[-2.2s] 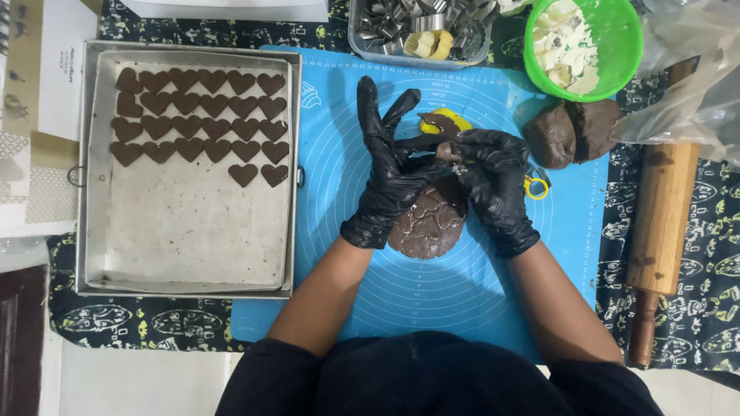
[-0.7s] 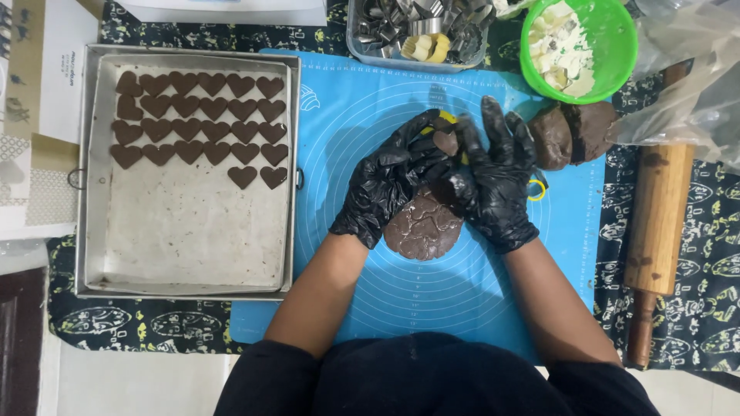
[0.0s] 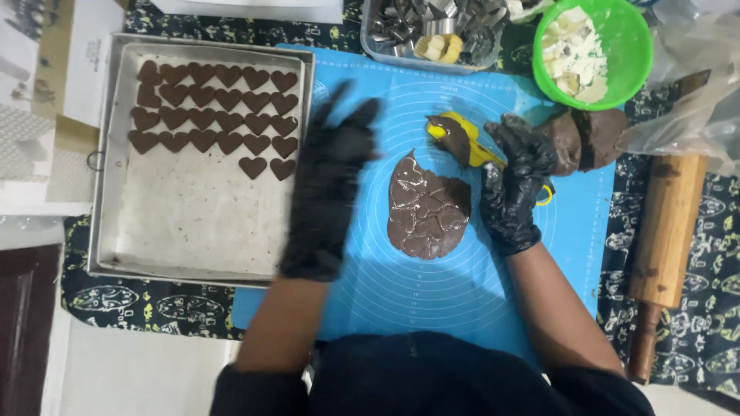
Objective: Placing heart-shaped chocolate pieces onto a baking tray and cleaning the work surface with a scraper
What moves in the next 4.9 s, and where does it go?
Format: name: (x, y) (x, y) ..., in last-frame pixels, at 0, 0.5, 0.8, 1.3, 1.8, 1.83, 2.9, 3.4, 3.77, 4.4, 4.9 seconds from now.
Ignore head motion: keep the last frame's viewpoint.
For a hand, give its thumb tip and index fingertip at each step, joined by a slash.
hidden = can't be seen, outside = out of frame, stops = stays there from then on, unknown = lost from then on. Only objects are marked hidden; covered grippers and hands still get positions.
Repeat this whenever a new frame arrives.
yellow plastic scraper: (474, 144) (474, 144) (474, 144) (474, 144) (474, 144) (474, 144) (474, 144) (474, 144) (477, 144) (475, 120) (461, 116)
heart-shaped chocolate piece: (320, 157) (226, 168) (221, 164) (224, 169) (218, 172) (218, 172) (229, 164) stops
small chocolate dough scrap: (453, 138) (453, 138) (453, 138) (453, 138) (453, 138) (453, 138) (453, 138) (453, 138) (456, 136) (458, 115) (443, 108)
left hand: (353, 132)/(346, 81) (218, 145)/(184, 136) (220, 154)/(192, 138) (154, 152)/(171, 143) (185, 155)/(168, 145) (184, 156)/(163, 143) (227, 160)/(214, 165) (224, 162)/(208, 172) (383, 164)/(376, 148) (411, 143)/(395, 106) (433, 145)/(419, 102)
right hand: (488, 164)/(491, 126) (489, 161)/(482, 132) (483, 162)/(483, 132) (483, 161)/(483, 134) (484, 160)/(486, 135) (485, 160)/(486, 134) (485, 159)/(482, 134) (507, 163)/(504, 136) (493, 154)/(501, 150) (483, 154)/(496, 134) (468, 157)/(476, 134)

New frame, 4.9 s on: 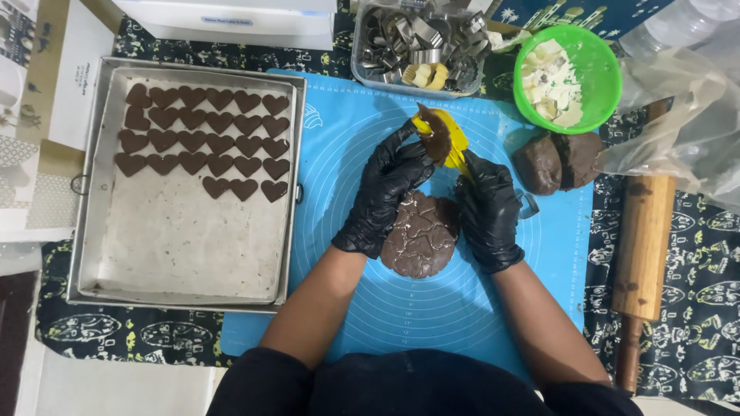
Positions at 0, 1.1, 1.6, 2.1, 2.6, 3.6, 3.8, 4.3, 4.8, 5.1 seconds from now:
heart-shaped chocolate piece: hidden hidden (421, 136) (455, 172) (455, 179) (433, 160) (342, 168) (183, 180) (186, 182) (190, 184)
small chocolate dough scrap: (436, 135) (429, 143) (425, 152) (410, 150) stops
left hand: (425, 168)/(411, 127) (430, 157)/(408, 133) (430, 142)/(410, 106) (447, 169)/(443, 125) (434, 146)/(449, 147) (438, 177)/(428, 157) (295, 172)/(286, 156) (170, 187)/(169, 185) (200, 192)/(197, 187) (187, 187)/(187, 193)
right hand: (459, 180)/(467, 158) (458, 183)/(465, 157) (463, 184)/(475, 147) (464, 180)/(476, 166) (463, 181)/(465, 170) (487, 169)/(477, 150) stops

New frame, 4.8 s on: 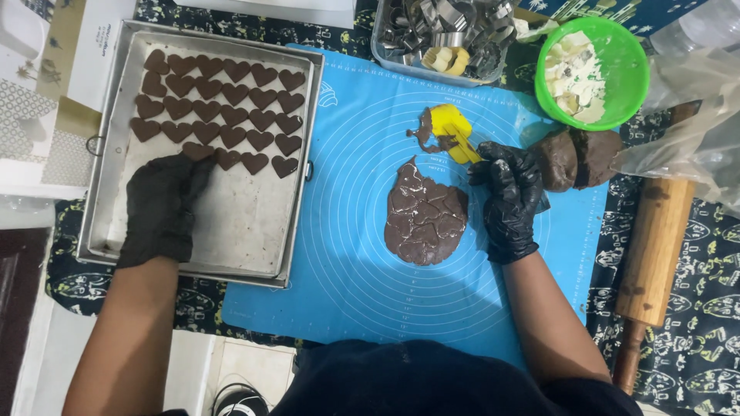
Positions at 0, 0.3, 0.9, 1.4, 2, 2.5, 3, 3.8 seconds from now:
left hand: (211, 162)/(209, 157) (199, 157)/(198, 162) (212, 157)/(185, 141) (208, 150)/(183, 144) (177, 139)/(170, 140) (239, 149)/(227, 133) (229, 172)/(217, 187) (225, 174)/(203, 172)
right hand: (501, 162)/(488, 149) (500, 162)/(486, 154) (501, 162)/(485, 152) (499, 163)/(486, 152) (501, 162)/(487, 150) (498, 166)/(492, 147) (473, 173)/(480, 148) (474, 174)/(482, 148)

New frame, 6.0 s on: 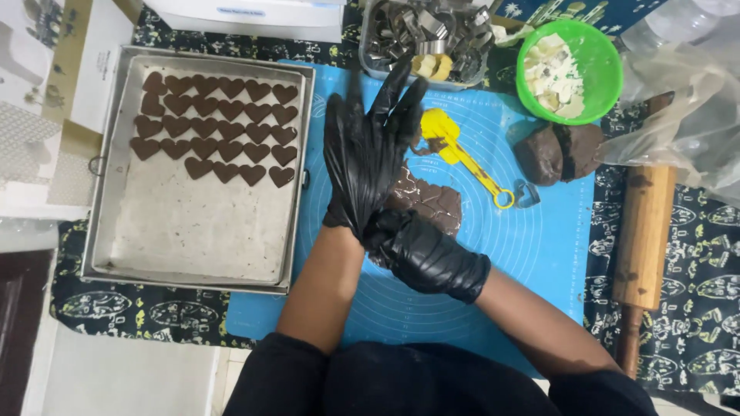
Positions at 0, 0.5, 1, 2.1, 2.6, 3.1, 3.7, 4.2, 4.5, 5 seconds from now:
yellow plastic scraper: (451, 146) (449, 144) (462, 141) (436, 149) (433, 147) (429, 148) (421, 149) (414, 154) (422, 162) (439, 168)
left hand: (337, 107)/(365, 78) (412, 140)/(397, 115) (417, 139)/(417, 117) (390, 145)/(374, 111) (373, 176)/(353, 126) (390, 159)/(373, 125) (391, 157)/(377, 125) (384, 155)/(365, 122) (384, 155)/(368, 124) (379, 170)/(370, 125)
right hand: (399, 223)/(393, 218) (467, 187)/(482, 161) (478, 175)/(489, 158) (463, 184)/(465, 163) (464, 181)/(465, 162) (457, 181)/(461, 163) (451, 182)/(456, 163) (444, 176)/(448, 158) (455, 188)/(457, 162) (478, 199)/(476, 178)

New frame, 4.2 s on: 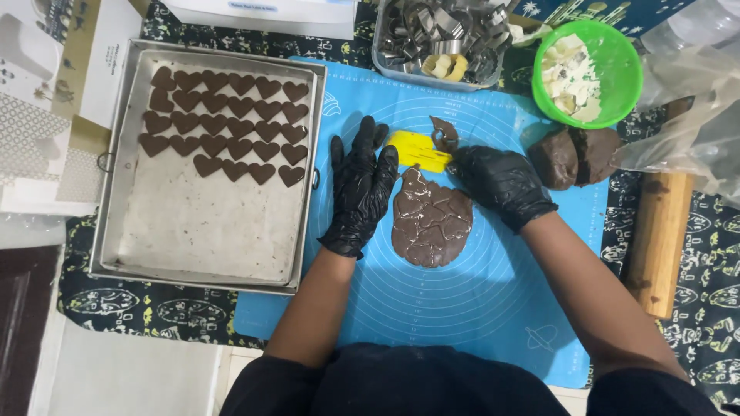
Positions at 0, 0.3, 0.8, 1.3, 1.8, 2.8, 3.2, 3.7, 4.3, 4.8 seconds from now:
yellow plastic scraper: (424, 154) (432, 162) (449, 167) (443, 170) (449, 174) (448, 178) (451, 177) (441, 165) stops
heart-shaped chocolate piece: hidden hidden hidden hidden hidden (415, 183) (416, 181) (408, 162) stops
heart-shaped chocolate piece: hidden hidden hidden hidden hidden (441, 194) (441, 190) (428, 175) stops
left hand: (395, 154)/(377, 120) (395, 155)/(379, 122) (388, 169)/(381, 123) (389, 168)/(378, 121) (386, 166)/(378, 121) (385, 164)/(379, 122) (377, 156)/(367, 121) (369, 149)/(371, 136) (406, 161)/(382, 135) (407, 158)/(391, 146)
right hand: (454, 176)/(459, 158) (466, 189)/(468, 162) (487, 200)/(486, 179) (471, 193)/(469, 168) (476, 199)/(468, 173) (481, 195)/(481, 179) (484, 194)/(479, 176) (473, 191)/(469, 169) (470, 191)/(469, 163) (472, 198)/(475, 162)

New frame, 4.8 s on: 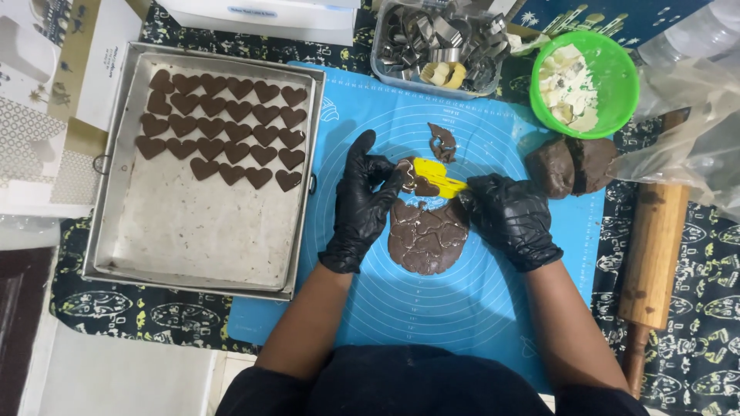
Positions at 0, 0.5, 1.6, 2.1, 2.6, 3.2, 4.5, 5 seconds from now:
yellow plastic scraper: (438, 178) (443, 170) (449, 164) (457, 155) (450, 167) (447, 168) (451, 149) (451, 149)
heart-shaped chocolate piece: (405, 176) (397, 161) (400, 168) (410, 176) (408, 185) (406, 187) (444, 184) (452, 184)
heart-shaped chocolate piece: (425, 187) (434, 179) (440, 174) (448, 166) (442, 177) (439, 177) hidden hidden
left hand: (405, 168)/(390, 155) (391, 171)/(369, 135) (396, 176)/(371, 133) (397, 183)/(387, 135) (393, 188)/(380, 142) (396, 184)/(377, 137) (424, 210)/(409, 139) (426, 203)/(405, 139)
right hand: (470, 208)/(474, 172) (475, 197)/(477, 174) (480, 191)/(483, 174) (482, 186)/(492, 168) (479, 189)/(485, 172) (476, 189)/(483, 172) (461, 198)/(462, 183) (462, 185)/(455, 182)

